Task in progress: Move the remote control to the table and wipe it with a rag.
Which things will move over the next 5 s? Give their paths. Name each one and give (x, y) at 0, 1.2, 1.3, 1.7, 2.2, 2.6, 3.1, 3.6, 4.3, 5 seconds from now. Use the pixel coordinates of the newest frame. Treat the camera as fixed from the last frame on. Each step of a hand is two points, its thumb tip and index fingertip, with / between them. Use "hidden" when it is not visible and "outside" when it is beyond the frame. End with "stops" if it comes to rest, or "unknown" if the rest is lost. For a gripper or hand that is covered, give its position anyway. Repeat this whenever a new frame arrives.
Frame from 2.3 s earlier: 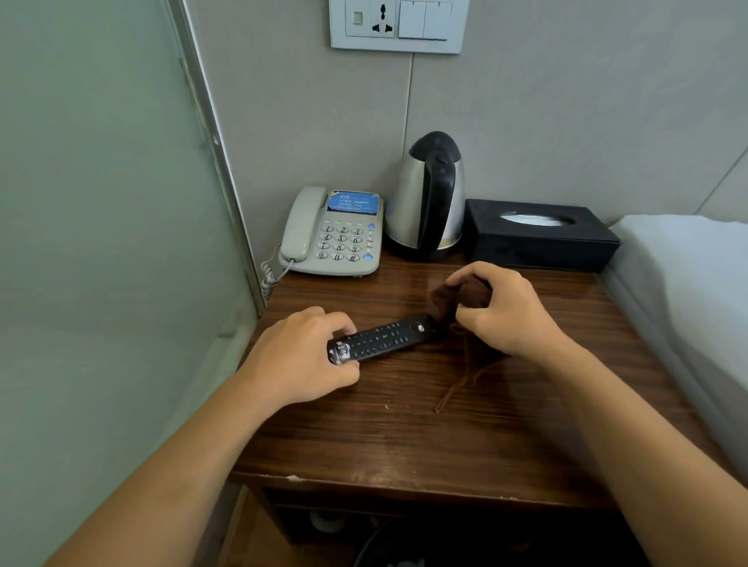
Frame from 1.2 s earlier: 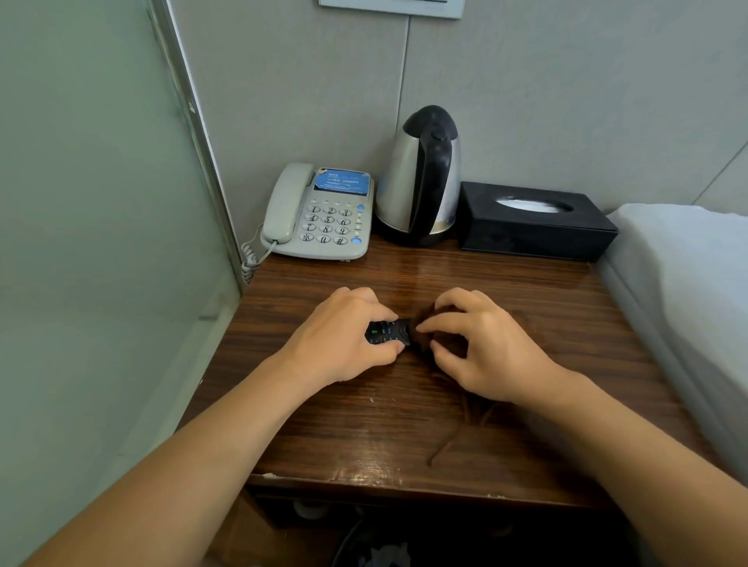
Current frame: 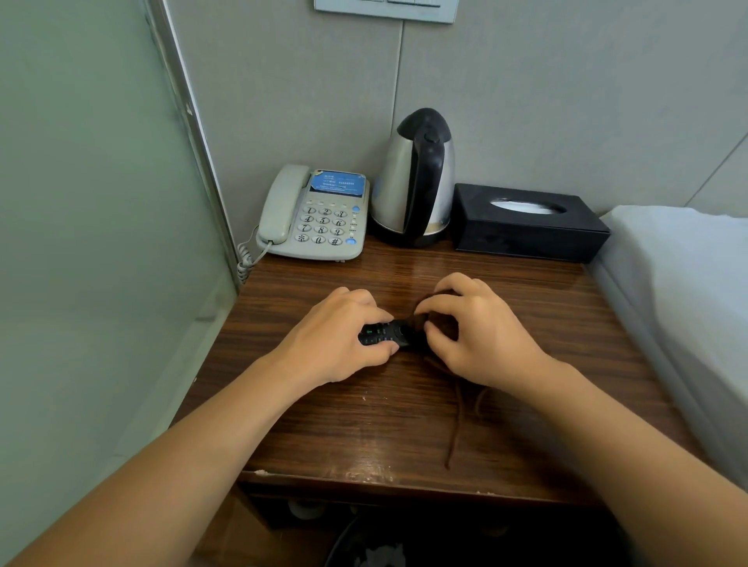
black remote control: (374, 334) (349, 320) (346, 321) (338, 327) (342, 336) (343, 343) stops
dark brown rag: (441, 327) (394, 416) (421, 371) (429, 317) (435, 330) (409, 339) (418, 334) (414, 354) (412, 349) (427, 354)
left hand: (398, 341)/(401, 314) (369, 331)/(360, 290) (349, 335)/(338, 293) (322, 352)/(314, 322) (323, 325)/(357, 286) (368, 351)/(374, 320) (366, 353)/(375, 321) stops
right hand: (425, 328)/(412, 313) (376, 425)/(361, 420) (399, 369)/(386, 364) (408, 299)/(400, 288) (415, 312)/(408, 301) (387, 331)/(374, 320) (394, 326)/(387, 318) (393, 354)/(380, 345) (392, 349)/(381, 343) (404, 345)/(391, 335)

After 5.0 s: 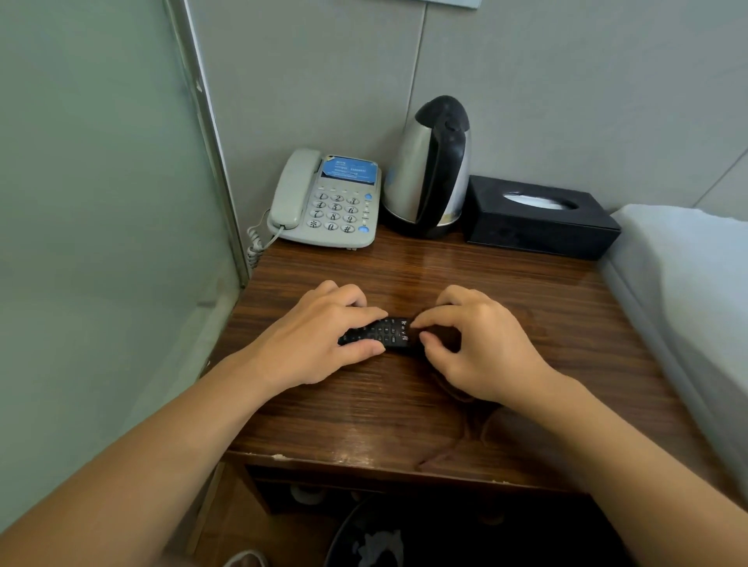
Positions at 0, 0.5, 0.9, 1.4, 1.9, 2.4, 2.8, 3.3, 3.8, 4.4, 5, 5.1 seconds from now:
black remote control: (359, 333) (363, 331) (365, 332) (365, 347) (357, 356) (400, 334) (401, 341) (401, 338) (400, 341) (402, 337) stops
dark brown rag: (444, 344) (451, 340) (442, 331) (479, 355) (466, 356) (477, 343) (428, 346) (434, 351) (428, 366) (430, 363) (428, 358) (427, 375)
left hand: (382, 344)/(392, 305) (384, 345)/(395, 304) (383, 344)/(395, 306) (389, 371)/(392, 331) (332, 367)/(340, 331) (407, 359)/(378, 328) (372, 386)/(385, 333) (413, 398)/(401, 320) (413, 398)/(400, 328) (412, 399)/(402, 318) stops
right hand: (421, 334)/(408, 323) (431, 323)/(422, 309) (419, 310)/(409, 299) (460, 336)/(449, 323) (448, 336)/(439, 324) (455, 316)/(446, 300) (406, 349)/(400, 310) (411, 345)/(404, 337) (401, 370)/(394, 366) (403, 360)/(390, 351) (404, 354)/(388, 346) (401, 378)/(383, 369)

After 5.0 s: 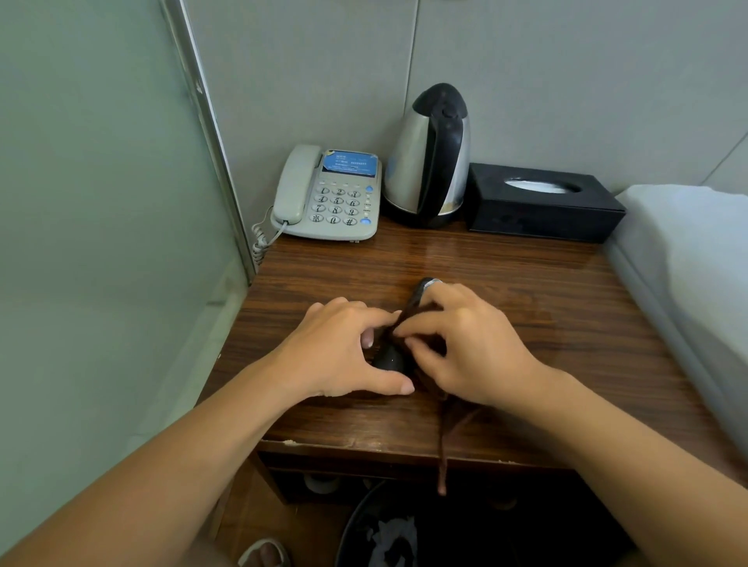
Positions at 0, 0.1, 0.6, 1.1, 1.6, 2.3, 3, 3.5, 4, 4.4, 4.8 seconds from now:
black remote control: (402, 325) (406, 322) (406, 324) (420, 322) (415, 345) stops
dark brown rag: (430, 346) (429, 362) (430, 349) (516, 344) (495, 332) (476, 352) (475, 331) (472, 350) (465, 346) (465, 352) (469, 351)
left hand: (415, 381)/(407, 308) (415, 384)/(407, 307) (416, 382)/(404, 307) (449, 342)/(418, 301) (446, 355)/(440, 317) (438, 358)/(440, 326) (433, 354)/(441, 327) (439, 354)/(440, 327) (440, 356)/(432, 328) stops
right hand: (407, 342)/(391, 335) (404, 366)/(386, 358) (407, 345)/(392, 336) (492, 326)/(484, 316) (480, 348)/(483, 299) (467, 370)/(453, 330) (454, 324)/(451, 306) (453, 357)/(443, 330) (443, 355)/(431, 331) (444, 366)/(430, 342) (450, 366)/(436, 339)

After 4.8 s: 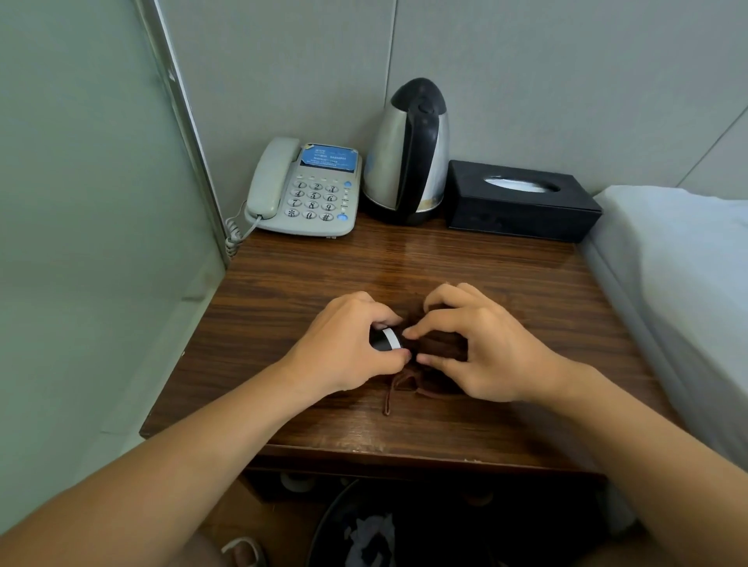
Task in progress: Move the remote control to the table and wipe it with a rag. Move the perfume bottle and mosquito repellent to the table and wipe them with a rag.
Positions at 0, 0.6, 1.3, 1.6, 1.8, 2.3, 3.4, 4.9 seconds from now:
black remote control: (382, 339) (387, 339) (376, 335) (385, 338) (384, 339) (383, 341) (272, 289) hidden
dark brown rag: (439, 348) (475, 340) (417, 350) (447, 332) (453, 331) (455, 347) (380, 327) hidden
left hand: (411, 352)/(406, 327) (411, 352)/(411, 317) (399, 359)/(389, 342) (410, 352)/(407, 321) (410, 352)/(406, 318) (410, 351)/(401, 309) (297, 295)/(278, 261) outside
right hand: (419, 363)/(406, 336) (448, 352)/(446, 320) (397, 365)/(392, 338) (424, 340)/(419, 317) (428, 337)/(419, 308) (430, 356)/(426, 321) (354, 335)/(350, 298) unknown

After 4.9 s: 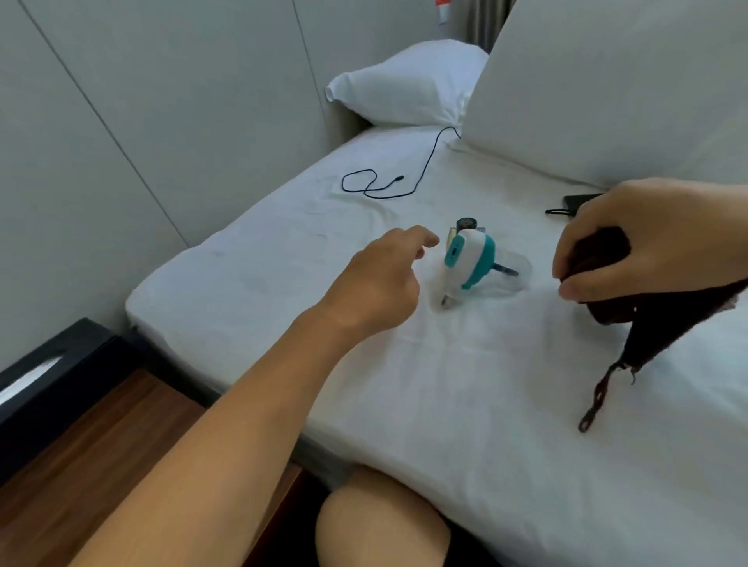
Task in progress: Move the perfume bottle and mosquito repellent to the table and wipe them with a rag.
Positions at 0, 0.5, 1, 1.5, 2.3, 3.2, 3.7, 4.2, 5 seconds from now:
dark brown rag: (625, 290) (603, 285) (541, 300) (175, 469) outside outside outside outside outside
glass perfume bottle with black cap: (465, 231) (468, 231) (381, 233) outside outside outside outside outside outside
left hand: (401, 268)/(431, 238) (455, 272)/(474, 225) (388, 257)/(379, 222) (1, 522)/outside outside outside outside outside outside
right hand: (562, 284)/(541, 269) (542, 280)/(536, 270) (485, 299)/(481, 285) (73, 517)/(103, 471) outside outside outside outside outside

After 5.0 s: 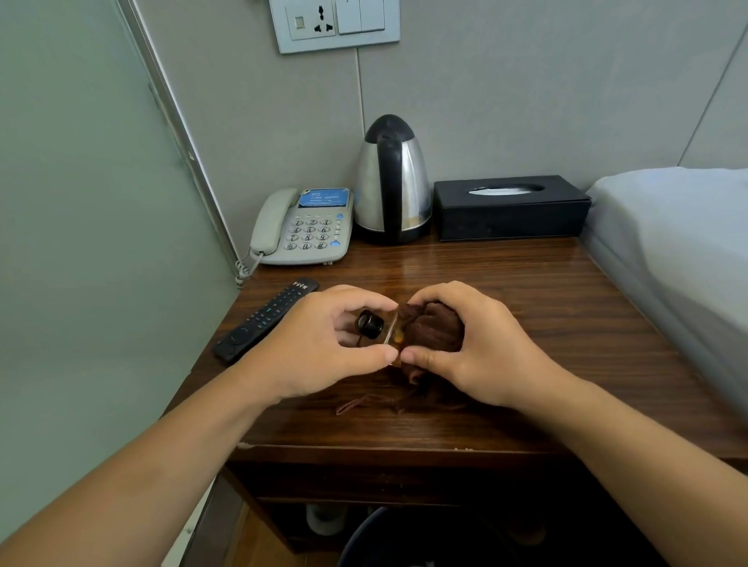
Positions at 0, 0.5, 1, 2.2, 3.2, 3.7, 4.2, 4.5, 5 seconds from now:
dark brown rag: (431, 334) (425, 348) (418, 353) (399, 357) (422, 345) (414, 352) (414, 358) (474, 329) (539, 298)
glass perfume bottle with black cap: (386, 331) (377, 339) (377, 340) (355, 344) (370, 346) (361, 342) (359, 344) (392, 321) (445, 252)
left hand: (390, 355)/(397, 307) (377, 360)/(383, 304) (374, 359)/(390, 307) (362, 368)/(371, 319) (364, 364)/(379, 317) (384, 363)/(383, 312) (369, 368)/(362, 293) (400, 333)/(403, 284) (454, 258)/(435, 206)
right hand: (403, 356)/(405, 305) (395, 378)/(395, 310) (396, 363)/(398, 319) (374, 370)/(374, 325) (396, 339)/(398, 323) (384, 361)/(382, 327) (388, 361)/(377, 330) (447, 310)/(446, 293) (511, 265)/(515, 254)

